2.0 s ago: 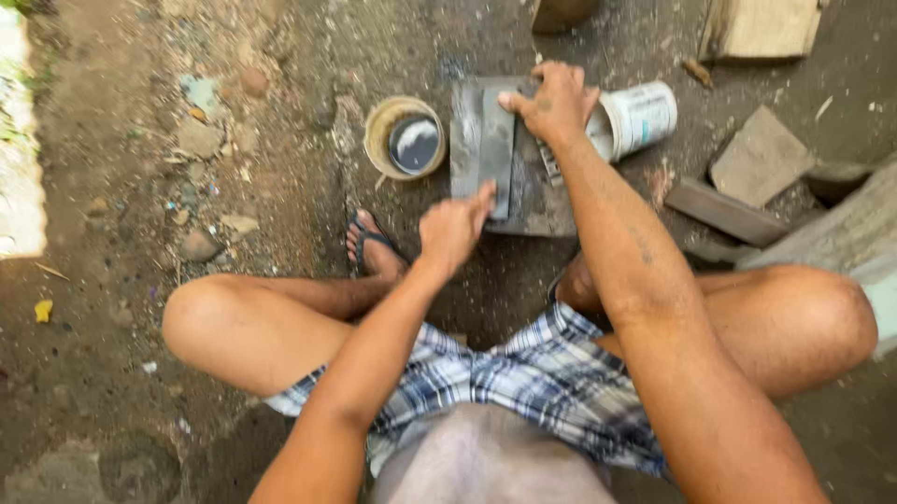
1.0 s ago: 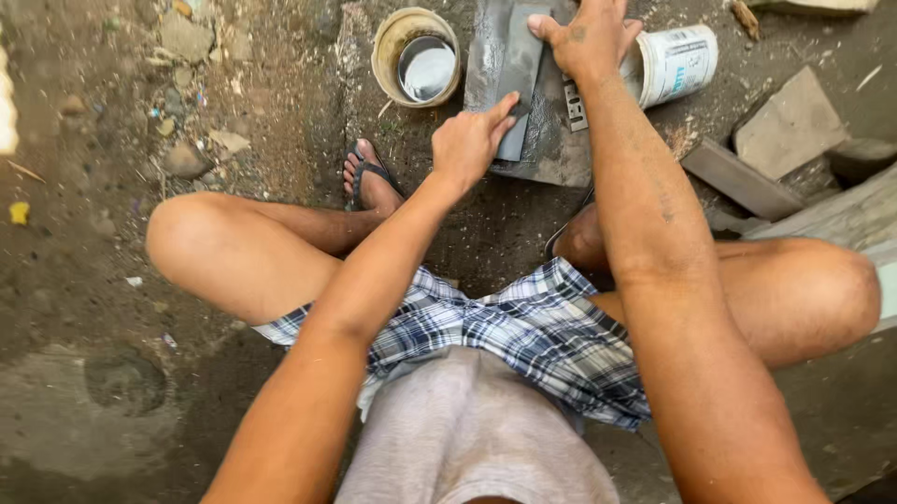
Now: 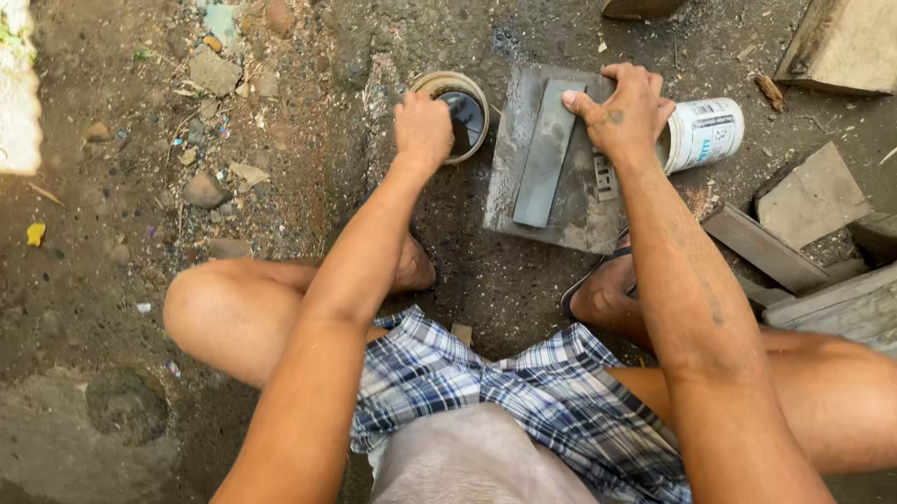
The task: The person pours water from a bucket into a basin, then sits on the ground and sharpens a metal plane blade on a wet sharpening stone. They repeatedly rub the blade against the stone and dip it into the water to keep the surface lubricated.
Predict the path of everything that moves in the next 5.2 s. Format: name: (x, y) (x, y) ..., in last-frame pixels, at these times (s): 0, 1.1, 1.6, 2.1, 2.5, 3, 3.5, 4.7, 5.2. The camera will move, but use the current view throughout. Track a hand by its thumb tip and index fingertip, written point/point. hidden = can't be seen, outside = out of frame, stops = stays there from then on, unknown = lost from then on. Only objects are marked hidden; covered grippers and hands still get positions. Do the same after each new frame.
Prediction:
small metal blade: hidden (529, 188) (529, 206) (545, 173) (533, 205) (537, 192) (547, 165) (539, 175) (527, 210)
left hand: (451, 112)/(444, 110) (516, 203)/(519, 174) (531, 210)/(532, 182) (533, 193)/(535, 165) (526, 202)/(536, 176) (534, 203)/(535, 177) (534, 196)/(538, 172) (535, 199)/(537, 175) (535, 206)/(538, 183)

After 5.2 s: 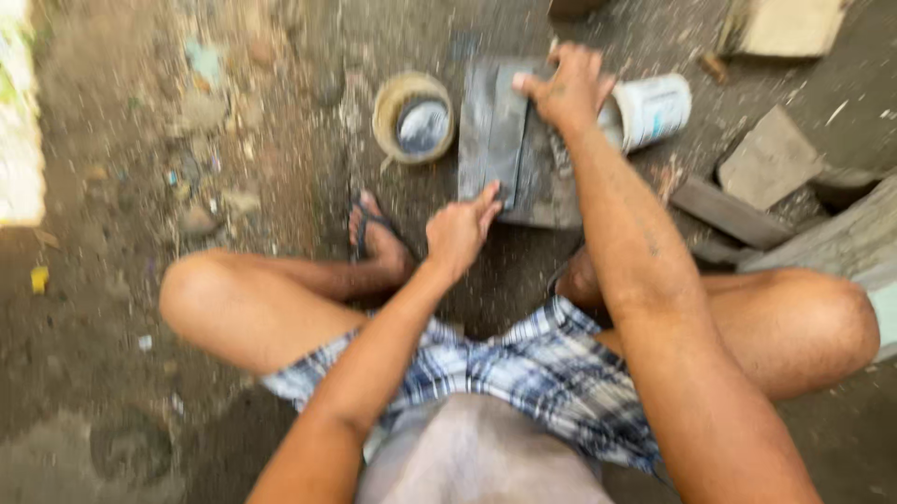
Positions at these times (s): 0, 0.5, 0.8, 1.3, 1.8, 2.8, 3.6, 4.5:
small metal blade: (499, 196) (508, 170) (507, 165) (509, 169) (502, 194) (501, 177) (504, 196) (502, 196)

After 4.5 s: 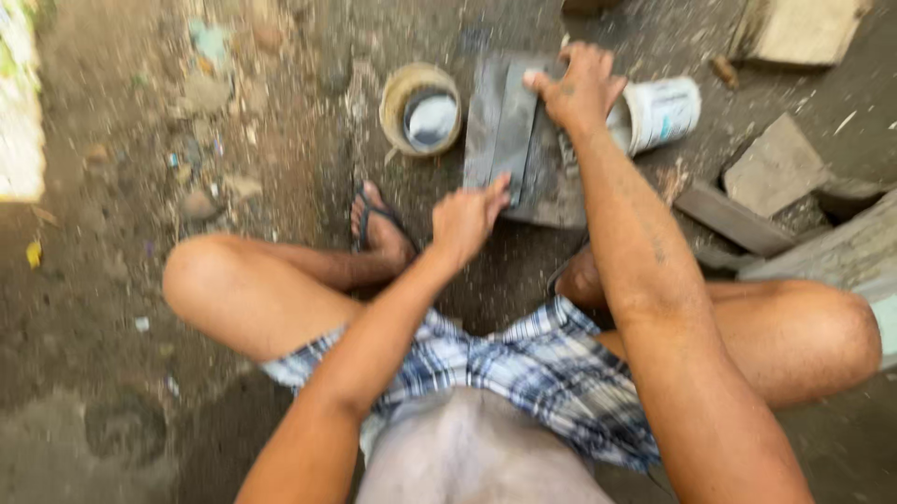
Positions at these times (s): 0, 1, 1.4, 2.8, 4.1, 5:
small metal blade: (509, 189) (515, 156) (522, 143) (511, 179) (521, 145) (521, 147)

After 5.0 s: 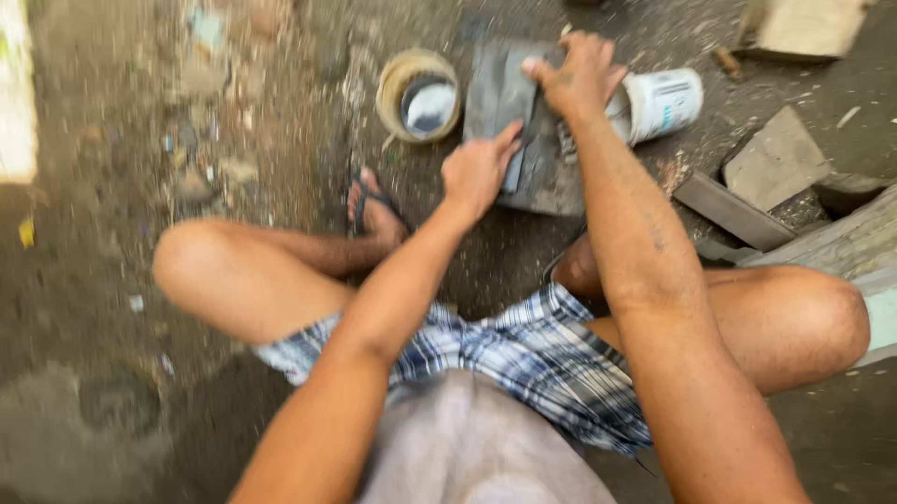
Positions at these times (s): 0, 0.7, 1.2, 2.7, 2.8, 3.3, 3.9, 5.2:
small metal blade: (520, 136) (507, 155) (519, 138) (474, 127) (498, 154) (496, 163) (510, 151) (505, 178)
left hand: (509, 165)/(510, 142) (508, 168)/(510, 147) (509, 168)/(512, 146) (472, 146)/(472, 120) (482, 159)/(480, 133) (500, 182)/(489, 155) (505, 174)/(510, 145) (501, 169)/(508, 143)

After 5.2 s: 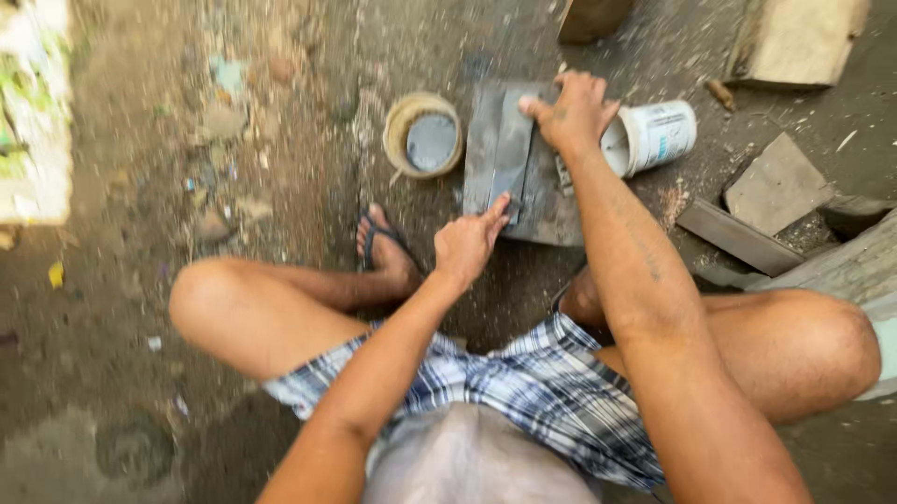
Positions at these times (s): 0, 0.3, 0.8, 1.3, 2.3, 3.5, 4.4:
small metal blade: (509, 207) (507, 205) (513, 178) (514, 173) (519, 176) (523, 175) (519, 167)

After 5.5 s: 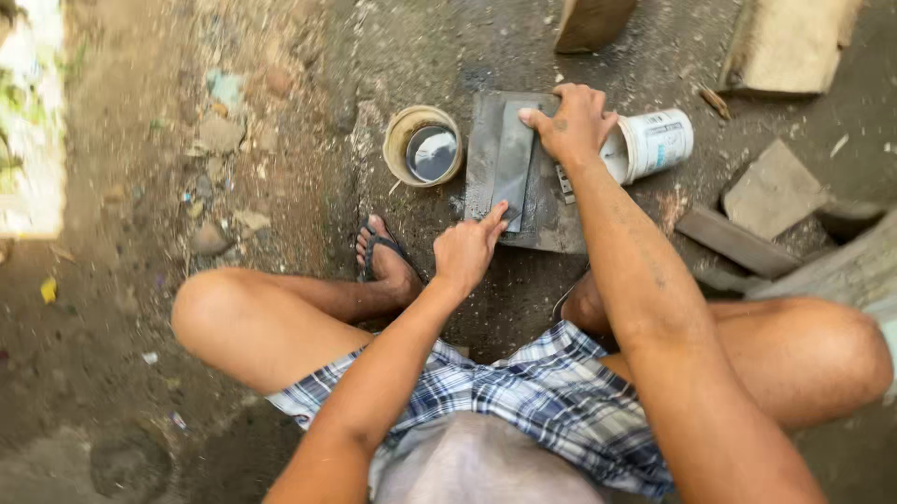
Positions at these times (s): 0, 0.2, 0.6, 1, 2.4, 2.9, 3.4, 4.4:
small metal blade: (509, 214) (514, 190) (512, 216) (510, 185) (512, 197) (520, 185) (505, 217) (507, 204)

